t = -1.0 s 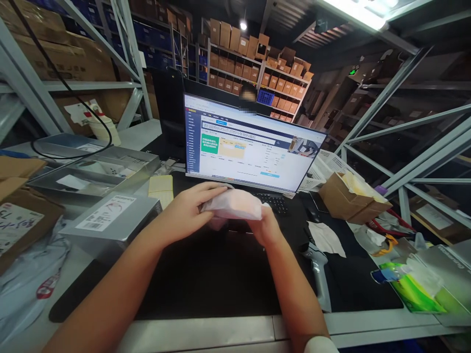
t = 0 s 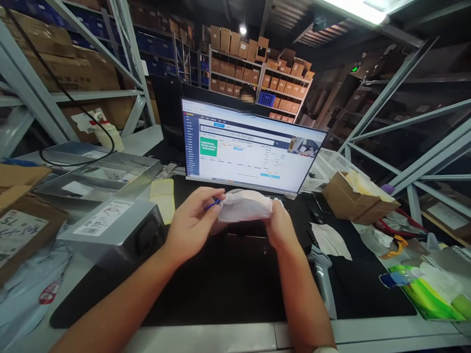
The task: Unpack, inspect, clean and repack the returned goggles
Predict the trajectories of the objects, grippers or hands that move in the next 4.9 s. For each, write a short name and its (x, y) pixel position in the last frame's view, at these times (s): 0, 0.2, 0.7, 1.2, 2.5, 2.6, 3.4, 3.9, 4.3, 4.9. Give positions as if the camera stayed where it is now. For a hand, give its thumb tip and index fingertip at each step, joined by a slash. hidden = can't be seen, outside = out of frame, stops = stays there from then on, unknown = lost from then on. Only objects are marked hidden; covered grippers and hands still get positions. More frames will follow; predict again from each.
grey drawstring pouch with goggles: (244, 207) (240, 207) (229, 211) (234, 225) (238, 217) (238, 218) (225, 235) (215, 245) (220, 221) (241, 254)
left hand: (218, 207)/(224, 192) (213, 203)/(210, 188) (202, 197)/(194, 180) (210, 217)/(207, 218) (221, 211)/(216, 223) (223, 213)/(217, 226) (222, 211)/(212, 226) (224, 225)/(212, 218) (211, 206)/(197, 200) (207, 221)/(182, 223)
right hand: (268, 199)/(263, 206) (262, 203)/(249, 200) (246, 209)/(237, 218) (243, 218)/(226, 219) (254, 203)/(254, 221) (252, 203)/(252, 221) (230, 222)/(226, 227) (224, 233)/(220, 225) (227, 231)/(228, 222) (318, 217)/(318, 238)

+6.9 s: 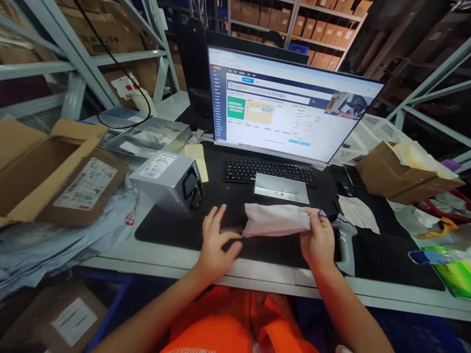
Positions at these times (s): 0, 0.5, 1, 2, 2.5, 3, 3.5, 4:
grey drawstring pouch with goggles: (276, 220) (247, 223) (245, 221) (249, 227) (236, 228) (255, 229) hidden hidden
black zip goggles case: (258, 245) (251, 244) (250, 236) (252, 238) (246, 241) (259, 240) (239, 238) (256, 235)
left hand: (237, 239)/(239, 238) (227, 239)/(237, 212) (228, 224)/(236, 217) (230, 227)/(228, 231) (231, 220)/(231, 226) (242, 229)/(251, 228) (220, 223)/(219, 220) (234, 231)/(235, 233)
right hand: (314, 210)/(308, 213) (268, 215)/(269, 214) (259, 214)/(264, 225) (275, 235)/(272, 235) (242, 222)/(239, 225) (268, 246)/(260, 229) (235, 252)/(227, 207) (267, 244)/(262, 211)

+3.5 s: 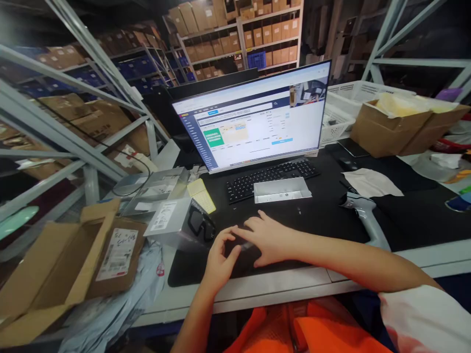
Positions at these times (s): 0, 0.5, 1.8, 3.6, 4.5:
black zip goggles case: (254, 255) (273, 244) (266, 243) (264, 228) (281, 186)
left hand: (235, 246)/(233, 243) (250, 249)/(252, 250) (245, 248)/(245, 247) (277, 255)/(252, 236) (262, 182)/(258, 171)
right hand: (257, 268)/(235, 229) (284, 251)/(268, 220) (279, 230)/(289, 242) (297, 208)/(277, 231) (307, 172)/(298, 175)

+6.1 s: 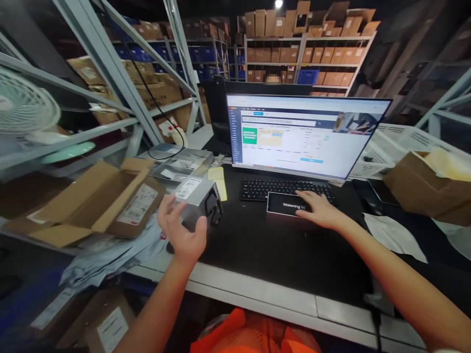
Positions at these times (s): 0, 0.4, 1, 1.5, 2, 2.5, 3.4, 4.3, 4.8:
black zip goggles case: (288, 204) (293, 203) (293, 203) (293, 203) (293, 203) (293, 203) (285, 201) (279, 216) (287, 222)
silver inner box tray: (288, 209) (293, 211) (292, 207) (284, 201) (281, 199) (279, 200) (263, 196) (247, 204) (265, 211)
silver box with goggles picture: (194, 202) (195, 201) (212, 183) (222, 192) (228, 197) (226, 195) (224, 191) (233, 192) (234, 192)
left hand: (203, 217)/(184, 199) (206, 208)/(162, 189) (203, 184)/(193, 173) (212, 190)/(207, 181) (219, 193)/(211, 182) (216, 192)/(209, 182) (211, 188)/(213, 185) (220, 192)/(211, 186) (222, 194)/(212, 186)
right hand: (297, 209)/(297, 192) (319, 214)/(322, 224) (322, 211)/(323, 220) (322, 208)/(321, 218) (320, 205)/(321, 215) (321, 208)/(323, 219) (286, 217)/(286, 190) (276, 228)/(279, 206) (312, 230)/(313, 214)

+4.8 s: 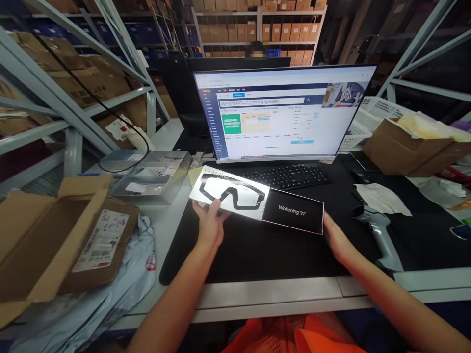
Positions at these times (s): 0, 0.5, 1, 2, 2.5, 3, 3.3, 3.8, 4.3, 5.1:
silver box with goggles picture: (230, 193) (258, 212) (255, 209) (259, 212) (258, 210) (267, 208) (280, 215) (277, 221) stops
yellow sticker sheet: (195, 176) (195, 176) (195, 176) (195, 176) (195, 176) (195, 176) (195, 176) (203, 186) (204, 183) (230, 203)
left hand: (218, 199)/(201, 191) (249, 221)/(226, 205) (239, 208)/(242, 204) (250, 219)/(227, 201) (251, 217)/(226, 201) (275, 240)/(238, 209) (248, 221)/(254, 205) (214, 187)/(197, 184) (207, 169)/(204, 170) (233, 207)/(245, 177)
right hand: (325, 215)/(319, 197) (285, 239)/(281, 210) (285, 236)/(293, 203) (289, 229)/(295, 244) (285, 230)/(295, 244) (270, 256)/(286, 210) (282, 244)/(290, 206) (288, 244)/(287, 208) (288, 243)/(288, 207) (287, 165)/(273, 153)

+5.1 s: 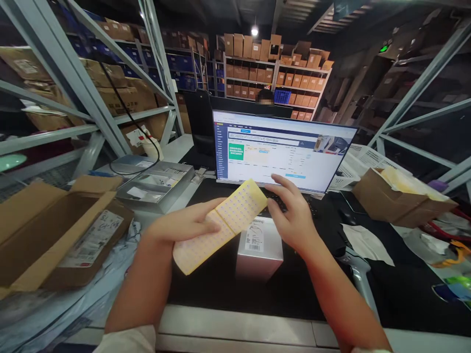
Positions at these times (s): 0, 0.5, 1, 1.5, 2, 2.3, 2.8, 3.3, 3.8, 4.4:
yellow sticker sheet: (220, 226) (234, 200) (231, 195) (239, 202) (238, 203) (240, 201) (239, 200) (240, 201) (216, 202) (191, 208)
left hand: (222, 229)/(237, 203) (225, 212)/(239, 194) (217, 203)/(241, 192) (224, 209)/(248, 199) (224, 210)/(247, 199) (223, 208)/(245, 192) (223, 208)/(246, 192) (223, 208)/(246, 191) (212, 200)/(219, 175) (200, 199)/(202, 191)
right hand: (272, 200)/(263, 189) (246, 188)/(241, 184) (249, 182)/(244, 185) (254, 191)/(251, 196) (254, 193)/(252, 197) (256, 189)/(254, 194) (254, 188)/(252, 190) (255, 187)/(253, 190) (275, 190)/(273, 194) (274, 237)/(276, 243)

